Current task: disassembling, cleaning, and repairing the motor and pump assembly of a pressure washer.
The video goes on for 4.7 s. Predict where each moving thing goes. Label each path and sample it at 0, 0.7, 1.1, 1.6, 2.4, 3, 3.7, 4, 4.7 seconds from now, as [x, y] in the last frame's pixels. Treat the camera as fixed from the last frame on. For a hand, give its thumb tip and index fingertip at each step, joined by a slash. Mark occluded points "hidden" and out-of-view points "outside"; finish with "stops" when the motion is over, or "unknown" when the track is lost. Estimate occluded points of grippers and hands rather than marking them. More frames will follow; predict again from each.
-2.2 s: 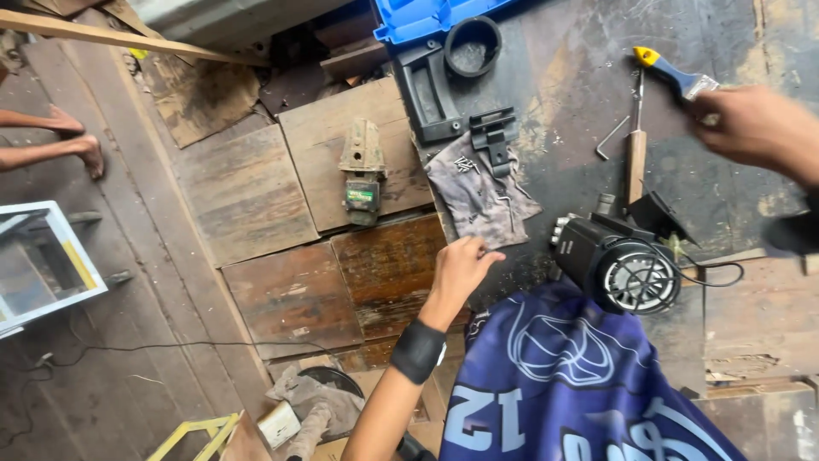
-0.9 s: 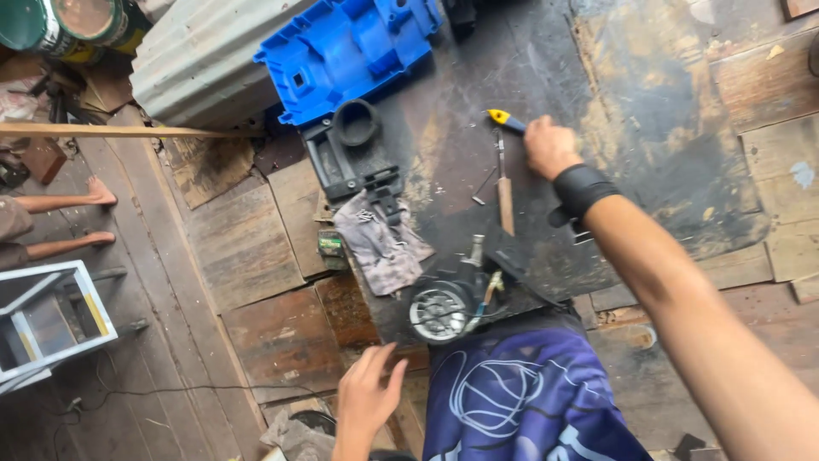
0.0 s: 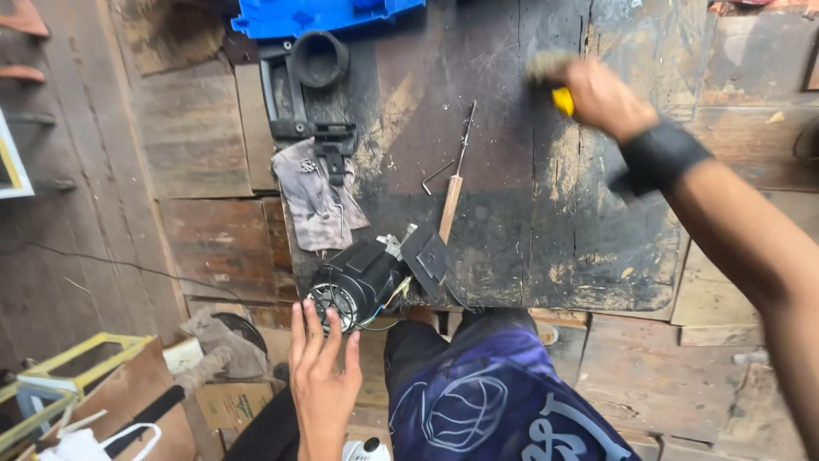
paintbrush with blue and yellow handle: [554, 83] [556, 298] [527, 312] [597, 313] [491, 246] [502, 192] [553, 118] [660, 101] [655, 60]
left hand: [355, 338]/[335, 312] [358, 333]/[333, 301] [356, 327]/[331, 297] [353, 318]/[327, 290] [352, 327]/[328, 300] [354, 330]/[336, 307] [350, 324]/[331, 301] [349, 327]/[333, 303] [349, 320]/[333, 298]
right hand: [561, 97]/[543, 85] [557, 302]/[548, 277] [528, 315]/[517, 287] [594, 293]/[594, 269] [503, 242]/[498, 227] [500, 203]/[490, 183] [539, 129]/[534, 114] [644, 111]/[643, 104] [646, 74]/[647, 63]

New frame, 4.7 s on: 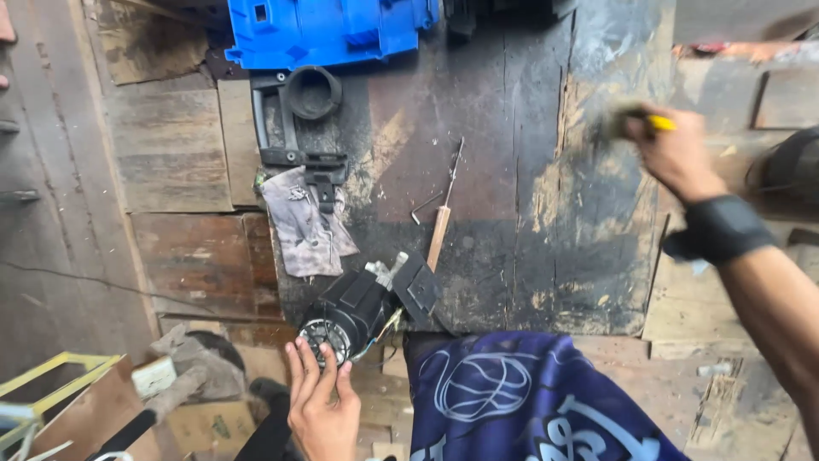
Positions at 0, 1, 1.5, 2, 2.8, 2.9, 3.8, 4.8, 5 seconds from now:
paintbrush with blue and yellow handle: [636, 123] [559, 35] [497, 54] outside [655, 323] [673, 326] [507, 60] outside [509, 11]
black plastic pressure washer housing shell: [496, 15] [496, 15] [496, 15] [496, 15] outside outside [370, 250] [328, 211] [348, 208]
left hand: [342, 362]/[326, 341] [342, 376]/[325, 354] [342, 369]/[325, 349] [417, 369]/[382, 318] outside outside [345, 247]/[356, 200] [322, 230]/[328, 177] [310, 238]/[325, 185]
right hand: [627, 120]/[629, 109] [552, 43]/[551, 32] [504, 46]/[508, 32] [811, 186]/[806, 187] [647, 323]/[654, 313] [664, 316]/[672, 303] [496, 56]/[500, 54] outside [520, 12]/[533, 8]

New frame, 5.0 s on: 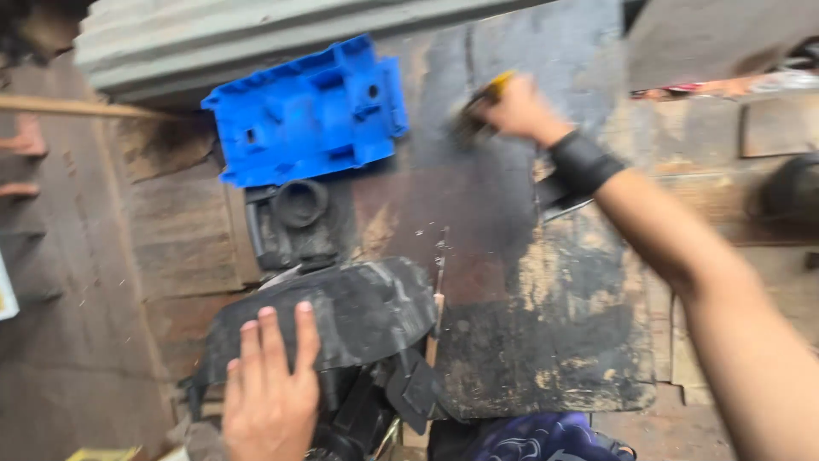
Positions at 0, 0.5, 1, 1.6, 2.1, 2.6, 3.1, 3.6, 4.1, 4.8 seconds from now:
paintbrush with blue and yellow handle: [484, 101] [571, 219] outside outside [813, 334] [741, 391] [605, 371] [541, 306] [560, 289] [580, 319]
black plastic pressure washer housing shell: [326, 327] [394, 348] [395, 380] [614, 267] [556, 285] [596, 368] [573, 276] [553, 261] [553, 266] [551, 270]
left hand: [294, 351]/[307, 302] [315, 373]/[322, 292] [296, 380]/[274, 349] [511, 285]/[508, 283] [512, 350]/[514, 353] [551, 432]/[532, 416] [516, 311]/[485, 275] [515, 306]/[480, 271] [509, 314]/[485, 274] [508, 315]/[483, 276]
right hand: [494, 102]/[506, 97] [583, 225]/[582, 211] outside [817, 391]/outside [801, 337]/[814, 320] [716, 396]/[722, 366] [592, 371]/[594, 349] [536, 309]/[537, 291] [547, 297]/[550, 279] [565, 319]/[573, 299]

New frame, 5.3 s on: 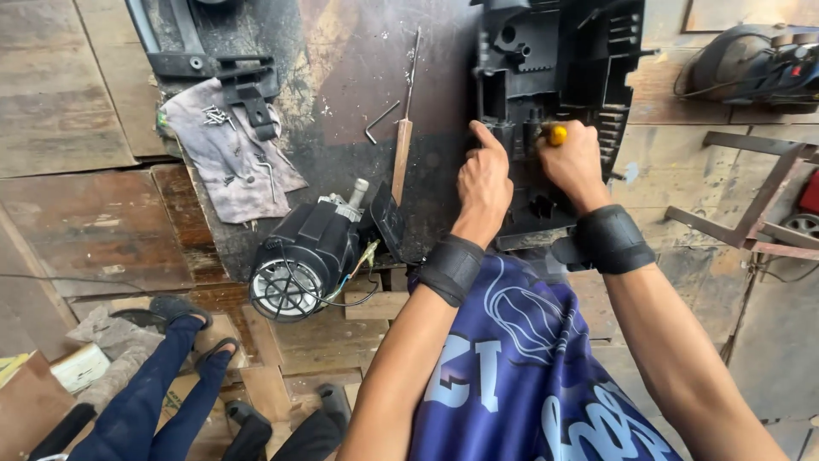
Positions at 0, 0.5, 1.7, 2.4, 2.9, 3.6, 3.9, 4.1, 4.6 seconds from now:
paintbrush with blue and yellow handle: [552, 134] [564, 115] [652, 217] [782, 232] [765, 227] [690, 218] [717, 161] [728, 148] [733, 158]
black plastic pressure washer housing shell: [553, 109] [557, 108] [559, 123] [582, 150] [608, 195] [605, 192] [609, 139] [603, 141] [613, 150]
left hand: [490, 172]/[466, 122] [499, 178]/[467, 127] [522, 174]/[470, 137] [524, 162]/[511, 138] [514, 281]/[498, 279] [482, 217]/[459, 200] [484, 197]/[455, 182] [470, 201]/[440, 188] [481, 204]/[450, 189]
right hand: [549, 135]/[548, 129] [550, 117]/[551, 99] [615, 214]/[621, 203] [717, 224]/[715, 195] [709, 234]/[696, 212] [703, 155]/[665, 185] [720, 119]/[687, 130] [725, 116]/[700, 108] [727, 122]/[705, 114]

